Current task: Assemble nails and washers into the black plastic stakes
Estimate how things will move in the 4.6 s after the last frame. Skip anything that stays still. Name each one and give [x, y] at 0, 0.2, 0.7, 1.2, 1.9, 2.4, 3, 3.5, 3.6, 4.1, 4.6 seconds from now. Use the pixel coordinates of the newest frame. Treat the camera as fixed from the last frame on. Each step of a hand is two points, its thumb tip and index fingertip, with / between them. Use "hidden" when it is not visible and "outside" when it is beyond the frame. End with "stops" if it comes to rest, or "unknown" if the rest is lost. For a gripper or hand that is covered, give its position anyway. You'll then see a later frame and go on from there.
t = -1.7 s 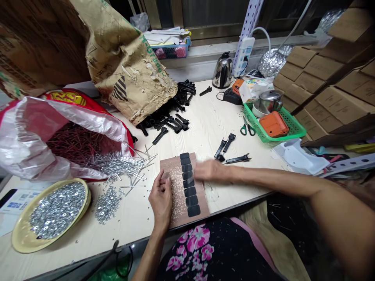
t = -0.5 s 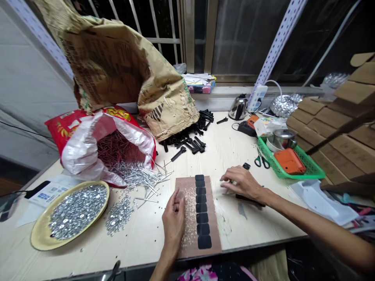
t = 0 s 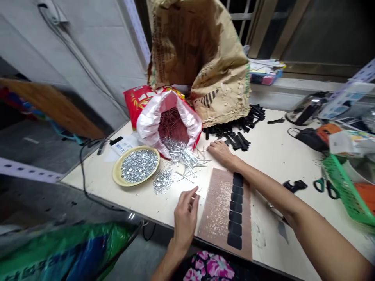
black plastic stake with nail: [218, 148] [226, 153] [232, 163] [200, 198] [216, 195] [235, 197] [240, 200] [265, 201] [273, 197] [278, 189] hidden
small metal washer: hidden hidden [158, 192] [171, 191] [190, 187] [203, 187] [210, 188] hidden hidden hidden hidden
left hand: [198, 197]/[199, 188] [170, 197]/[171, 190] [162, 197]/[165, 194] [172, 189]/[171, 189] [190, 188]/[187, 183] [204, 188]/[201, 184] [210, 190]/[208, 186] [226, 192]/[221, 182] [227, 191]/[219, 179] stops
right hand: [211, 151]/[209, 152] [217, 152]/[216, 153] [220, 159]/[215, 154] [190, 198]/[183, 194] [201, 193]/[196, 187] [214, 191]/[212, 190] [219, 194]/[218, 191] [242, 194]/[239, 192] [250, 189]/[247, 187] [252, 193]/[250, 195] unknown

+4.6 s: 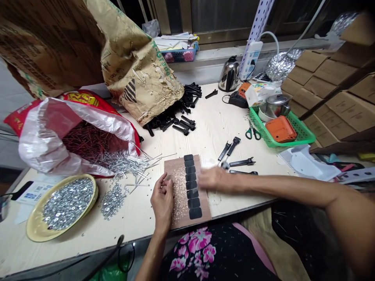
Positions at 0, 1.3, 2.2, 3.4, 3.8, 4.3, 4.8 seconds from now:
bunch of black plastic stakes: [184, 126] [178, 126] [185, 134] [146, 157] [130, 170] [129, 177] [128, 180]
silver nail: hidden hidden hidden hidden [152, 160] [160, 161] [129, 155]
left hand: [172, 182]/[166, 174] [164, 182]/[160, 177] [173, 154]/[170, 138] [154, 156]/[152, 153] [137, 164]/[138, 161] [132, 178]/[132, 171] [135, 179]/[131, 175]

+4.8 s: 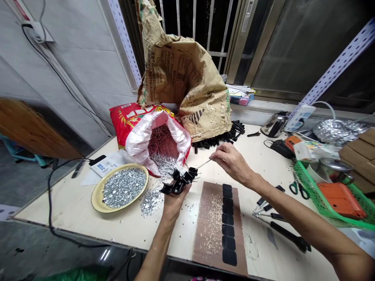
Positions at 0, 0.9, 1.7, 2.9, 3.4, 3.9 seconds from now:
bunch of black plastic stakes: [179, 182] [178, 183] [174, 180] [173, 178] [186, 178] [172, 180]
silver nail: [203, 164] [191, 171] hidden hidden hidden hidden
silver nail: hidden hidden hidden [201, 156] [187, 158] hidden
left hand: [190, 185]/[184, 180] [190, 188]/[185, 183] [186, 183]/[180, 177] [183, 182]/[177, 177] [194, 185]/[190, 181] [181, 182]/[176, 176]
right hand: [215, 158]/[212, 159] [193, 172]/[187, 171] [210, 159]/[208, 160] [205, 158]/[201, 153] [187, 158]/[186, 150] [194, 177]/[196, 178]

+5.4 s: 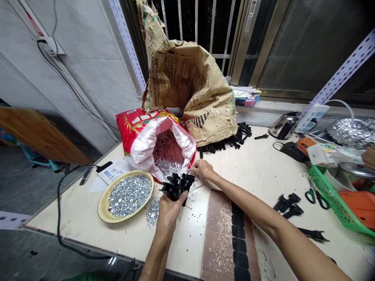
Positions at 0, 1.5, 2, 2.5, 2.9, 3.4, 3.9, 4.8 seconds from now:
bunch of black plastic stakes: [178, 187] [206, 187] [212, 167] [210, 159] [200, 161] [203, 161] [209, 160] [213, 157]
left hand: [188, 192]/[181, 186] [212, 192]/[208, 188] [217, 170]/[212, 165] [209, 161]/[206, 158] [200, 156]/[203, 156] [203, 160]/[201, 157] [208, 159]/[207, 158] [213, 156]/[215, 156]
right hand: [191, 169]/[195, 172] [201, 174]/[189, 162] [215, 165]/[205, 162] [208, 158]/[204, 159] [198, 161]/[197, 159] [204, 160]/[199, 155] [210, 158]/[203, 156] [212, 153]/[207, 154]

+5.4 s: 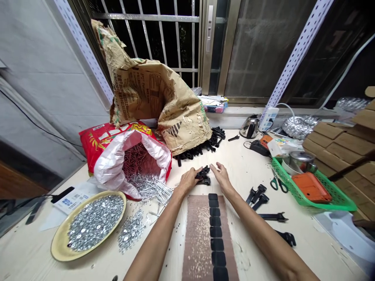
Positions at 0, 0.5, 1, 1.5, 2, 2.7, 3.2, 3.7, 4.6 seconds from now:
black plastic stake with nail: hidden [237, 211] [208, 203] [209, 212] [206, 216] [199, 227] [208, 223] [213, 223] [215, 222]
small metal washer: hidden hidden hidden hidden hidden [160, 234] [172, 227] [178, 224] [182, 219]
left hand: [202, 179]/[203, 169] [228, 201]/[243, 193] [152, 244]/[154, 235] [142, 254]/[142, 237] [92, 278]/[94, 268] [156, 237]/[158, 233] [170, 229]/[172, 226] [175, 225]/[176, 222] [182, 221]/[182, 220]
right hand: [212, 165]/[216, 162] [207, 183]/[212, 176] [201, 195]/[199, 190] [195, 210]/[191, 205] [192, 219]/[189, 214] [174, 234]/[171, 230] [184, 227]/[181, 223] [187, 224]/[188, 225] [194, 221]/[190, 218]

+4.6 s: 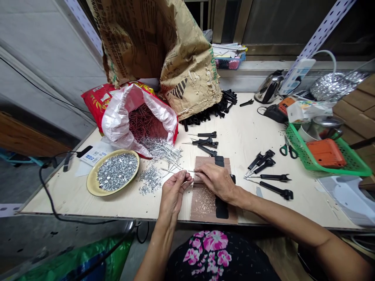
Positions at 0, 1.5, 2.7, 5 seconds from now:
right hand: [198, 175]/[195, 173] [201, 174]/[200, 174] [199, 173]/[197, 178] [349, 175]/[347, 175]

